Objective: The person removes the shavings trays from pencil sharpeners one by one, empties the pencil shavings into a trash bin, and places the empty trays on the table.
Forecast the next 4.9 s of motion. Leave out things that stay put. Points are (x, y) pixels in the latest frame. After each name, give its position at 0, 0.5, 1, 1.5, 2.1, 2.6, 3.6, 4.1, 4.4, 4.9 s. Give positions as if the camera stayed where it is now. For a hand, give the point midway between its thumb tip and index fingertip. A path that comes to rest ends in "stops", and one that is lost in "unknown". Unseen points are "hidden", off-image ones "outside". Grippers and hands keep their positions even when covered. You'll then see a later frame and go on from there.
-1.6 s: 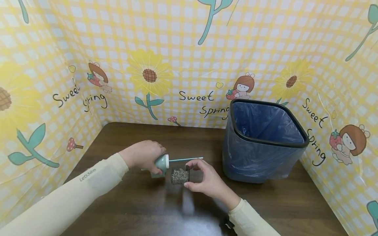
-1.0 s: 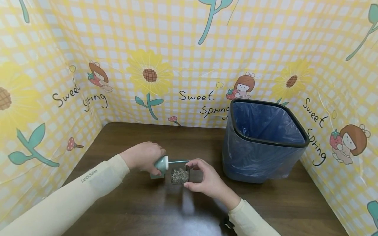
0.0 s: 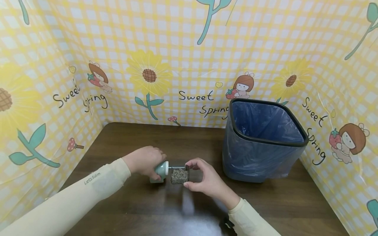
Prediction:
clear plastic shavings tray: (180, 174) (178, 175) (177, 175) (178, 176) (178, 175) (178, 176) (179, 174) (181, 172) (184, 169) (186, 168)
right hand: (180, 174) (178, 174) (177, 175) (177, 175) (177, 175) (177, 175) (179, 173) (181, 172) (183, 169) (186, 167)

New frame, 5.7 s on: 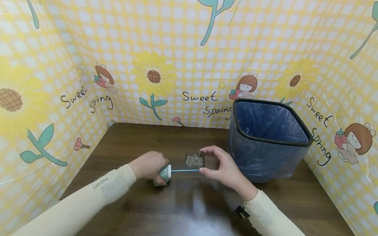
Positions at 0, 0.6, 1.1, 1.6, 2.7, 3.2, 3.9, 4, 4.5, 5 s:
clear plastic shavings tray: (195, 161) (197, 155) (197, 153) (198, 149) (201, 142) (203, 139) (206, 135) (206, 134) (210, 131) (213, 127)
right hand: (194, 160) (196, 155) (196, 153) (198, 149) (201, 142) (203, 138) (207, 134) (208, 134) (211, 131) (215, 128)

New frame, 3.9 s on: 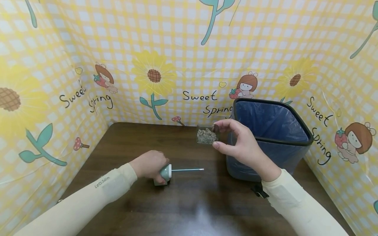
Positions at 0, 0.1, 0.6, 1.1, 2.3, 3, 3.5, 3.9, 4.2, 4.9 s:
clear plastic shavings tray: (207, 134) (207, 134) (211, 130) (214, 127) (223, 121) (228, 118) (233, 117) (236, 115) (239, 114) (249, 113)
right hand: (208, 134) (209, 134) (212, 130) (216, 128) (224, 122) (229, 118) (233, 117) (237, 115) (240, 114) (249, 114)

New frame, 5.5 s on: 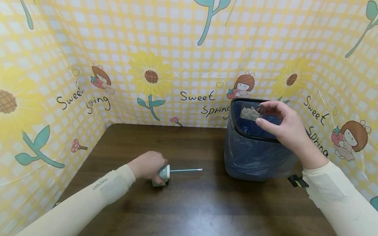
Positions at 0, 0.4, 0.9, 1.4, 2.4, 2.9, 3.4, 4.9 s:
clear plastic shavings tray: (251, 112) (255, 111) (260, 110) (263, 110) (269, 109) (273, 109) stops
right hand: (251, 113) (256, 112) (261, 112) (264, 111) (270, 111) (273, 111) (274, 111) (271, 114)

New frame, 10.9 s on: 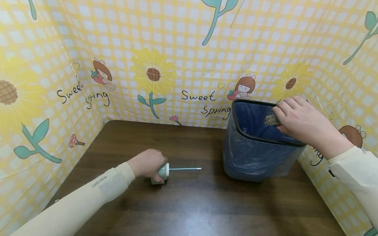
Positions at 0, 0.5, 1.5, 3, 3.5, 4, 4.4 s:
right hand: (270, 120) (270, 119) (268, 115) (265, 116) (262, 114) (263, 117) (265, 108)

